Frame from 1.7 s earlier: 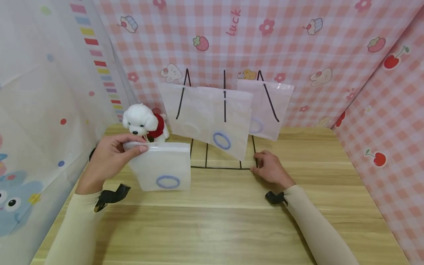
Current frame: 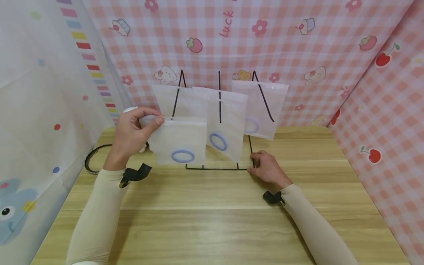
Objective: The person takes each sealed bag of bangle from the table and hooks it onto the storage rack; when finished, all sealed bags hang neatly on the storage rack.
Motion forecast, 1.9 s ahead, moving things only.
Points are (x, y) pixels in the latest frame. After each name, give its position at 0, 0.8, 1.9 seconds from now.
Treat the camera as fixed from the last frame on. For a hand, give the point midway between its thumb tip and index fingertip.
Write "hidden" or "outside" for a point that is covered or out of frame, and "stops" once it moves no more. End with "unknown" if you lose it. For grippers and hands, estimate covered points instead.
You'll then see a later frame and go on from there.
white sealed bag with blue bangle: (178, 141) (179, 135) (183, 113)
left hand: (164, 119) (167, 112) (171, 93)

